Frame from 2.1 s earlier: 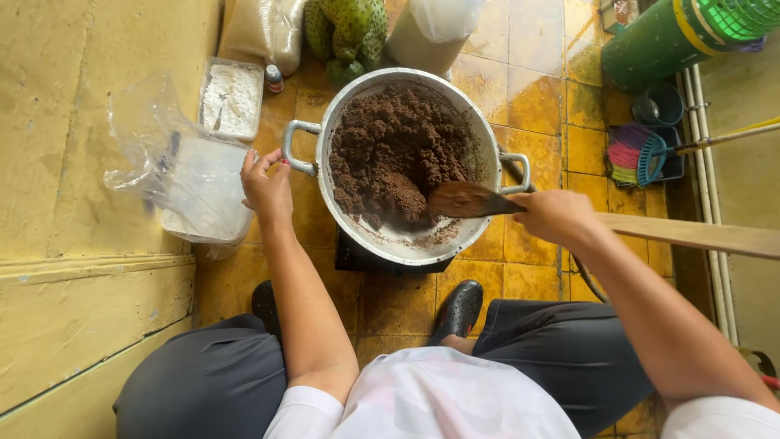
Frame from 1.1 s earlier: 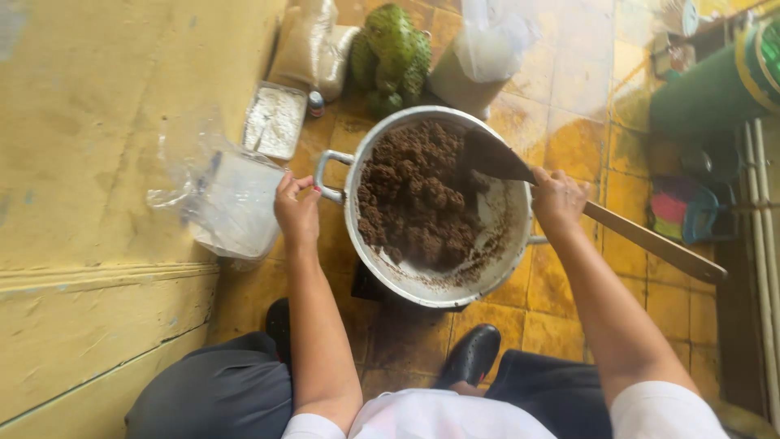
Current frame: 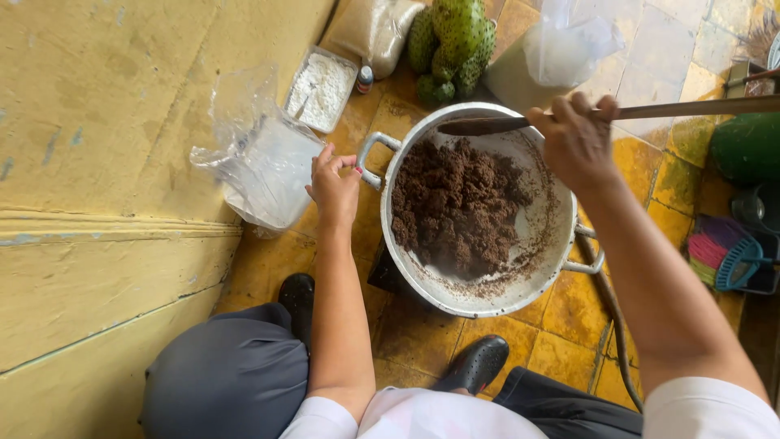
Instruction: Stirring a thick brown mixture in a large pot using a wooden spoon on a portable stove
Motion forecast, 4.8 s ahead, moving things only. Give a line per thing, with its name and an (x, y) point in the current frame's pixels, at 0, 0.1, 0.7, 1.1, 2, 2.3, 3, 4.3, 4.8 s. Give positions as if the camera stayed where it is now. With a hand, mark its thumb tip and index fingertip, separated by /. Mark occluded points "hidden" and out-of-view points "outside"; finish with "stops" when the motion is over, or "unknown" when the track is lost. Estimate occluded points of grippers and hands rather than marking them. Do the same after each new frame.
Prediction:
long wooden spoon: (624, 113) (589, 110) (534, 119) (523, 145) (628, 280) (624, 296) (599, 292) (613, 278) (640, 303)
right hand: (550, 125)/(543, 123) (517, 128)/(505, 132) (485, 161)/(475, 177) (461, 195)/(447, 210) (567, 260)/(534, 244) (565, 271)/(535, 250) (545, 261)/(515, 235) (547, 230)/(535, 221) (558, 258)/(560, 245)

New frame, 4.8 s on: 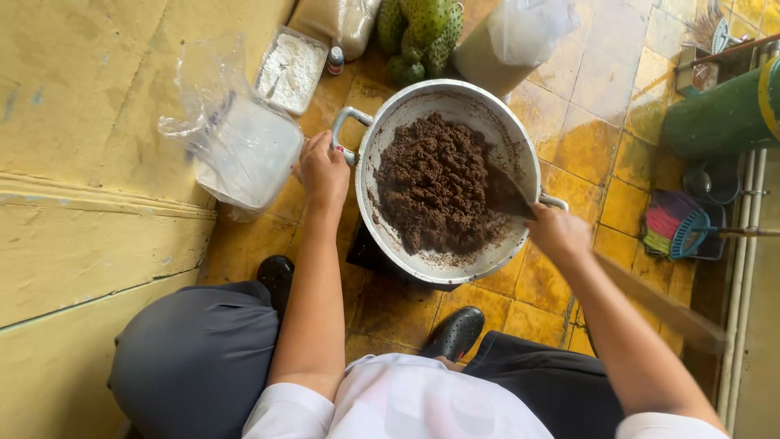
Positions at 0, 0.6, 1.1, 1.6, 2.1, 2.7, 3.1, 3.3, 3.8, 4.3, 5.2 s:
long wooden spoon: (600, 262) (639, 300) (487, 307) (479, 300) (493, 277) (577, 320) (439, 301) (438, 286) (498, 232) (635, 306) (442, 289)
right hand: (526, 226)/(528, 215) (554, 264)/(551, 255) (449, 240)/(451, 238) (472, 235)/(453, 240) (469, 242)/(473, 236) (488, 293)/(488, 281) (418, 238)/(422, 235) (424, 224)/(420, 228) (491, 229)/(492, 220) (525, 271)/(524, 267) (439, 220)/(422, 218)

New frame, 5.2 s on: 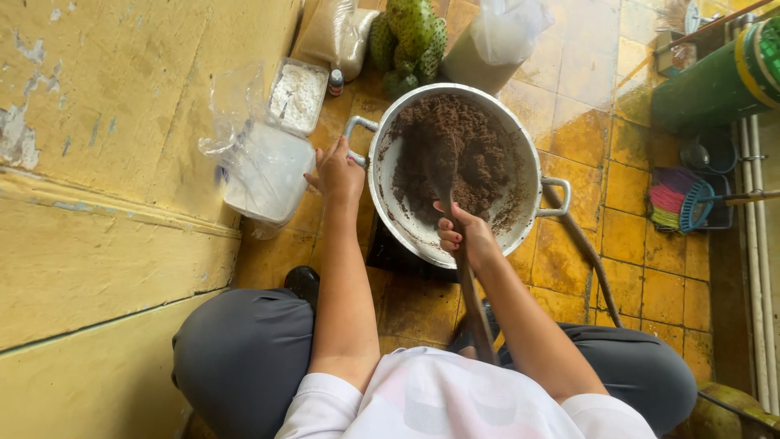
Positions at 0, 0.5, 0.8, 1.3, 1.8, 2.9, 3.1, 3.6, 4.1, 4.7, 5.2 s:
long wooden spoon: (464, 268) (512, 230) (650, 229) (598, 209) (583, 146) (559, 64) (551, 73) (585, 119) (585, 167) (565, 178) (584, 205)
left hand: (349, 164)/(345, 139) (345, 163)/(343, 137) (338, 159)/(333, 143) (330, 155)/(329, 143) (337, 156)/(335, 144) (341, 155)/(341, 146) (342, 155)/(342, 147) (344, 154)/(346, 146) (345, 156)/(342, 144) (350, 162)/(338, 144) (354, 165)/(338, 143)
right hand: (453, 204)/(437, 205) (483, 226)/(484, 212) (578, 214)/(579, 212) (540, 187)/(535, 169) (532, 144)/(516, 131) (466, 110)/(464, 114) (481, 126)/(486, 131) (505, 152)/(506, 154) (525, 156)/(521, 146) (498, 189)/(496, 184) (522, 200)/(516, 190)

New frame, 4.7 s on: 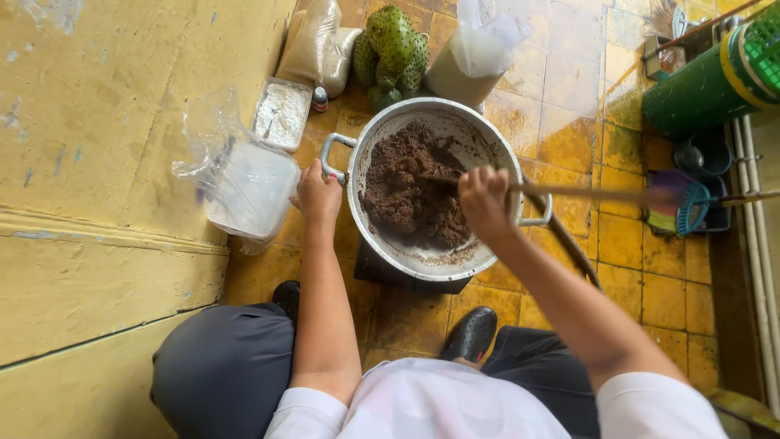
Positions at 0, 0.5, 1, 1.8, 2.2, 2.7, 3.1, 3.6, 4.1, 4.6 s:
long wooden spoon: (542, 189) (563, 215) (653, 251) (479, 296) (497, 294) (516, 289) (606, 277) (542, 310) (442, 301) (505, 310)
left hand: (330, 179)/(318, 161) (334, 181)/(319, 161) (328, 177)/(318, 155) (327, 177)/(322, 156) (324, 187)/(304, 159) (330, 197)/(312, 172) (330, 199)/(314, 175) (331, 182)/(318, 160) (324, 180)/(322, 163) (322, 195)/(309, 173)
right hand: (477, 201)/(474, 196) (501, 212)/(496, 201) (577, 228)/(571, 224) (451, 243)/(452, 245) (481, 241)/(463, 248) (502, 239)/(497, 238) (537, 263)/(542, 259) (487, 288)/(491, 284) (424, 250)/(421, 248) (492, 245)/(492, 268)

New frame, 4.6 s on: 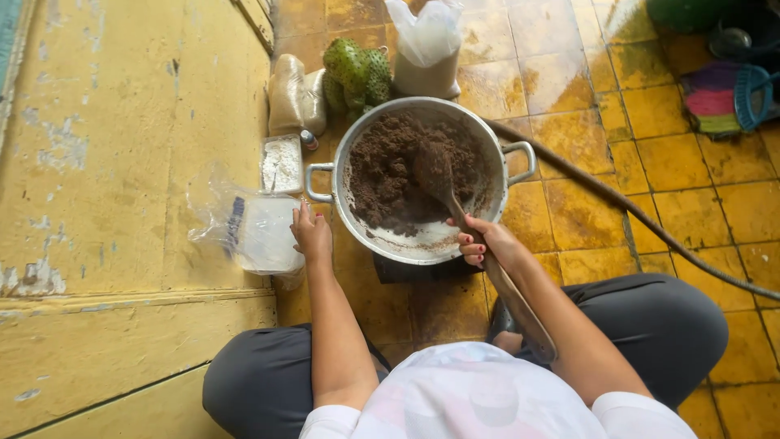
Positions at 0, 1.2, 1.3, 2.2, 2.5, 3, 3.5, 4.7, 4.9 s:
long wooden spoon: (492, 267) (457, 262) (439, 280) (543, 208) (622, 182) (597, 151) (547, 121) (462, 64) (455, 48)
right hand: (461, 211)/(467, 232) (426, 261)/(425, 249) (405, 254)/(409, 243) (482, 211)/(478, 202) (549, 178)/(559, 186) (530, 148)/(512, 145) (488, 130)/(473, 127) (430, 112)/(425, 121) (408, 103)/(411, 104)

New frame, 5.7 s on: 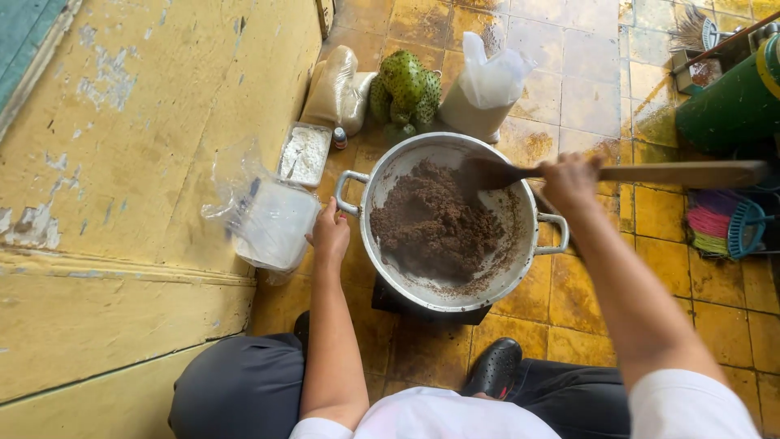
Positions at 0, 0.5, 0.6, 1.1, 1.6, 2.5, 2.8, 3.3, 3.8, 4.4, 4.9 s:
long wooden spoon: (609, 173) (576, 231) (545, 237) (536, 239) (566, 223) (501, 356) (477, 327) (499, 333) (518, 298) (599, 328) (453, 324)
right hand: (554, 181)/(544, 175) (514, 227)/(513, 225) (479, 233)/(481, 228) (487, 255)/(485, 249) (512, 233)/(508, 234) (456, 293)/(465, 287) (454, 275)/(451, 276) (482, 271)/(480, 277) (498, 273)/(501, 257) (524, 314)/(516, 298) (427, 273)/(430, 264)

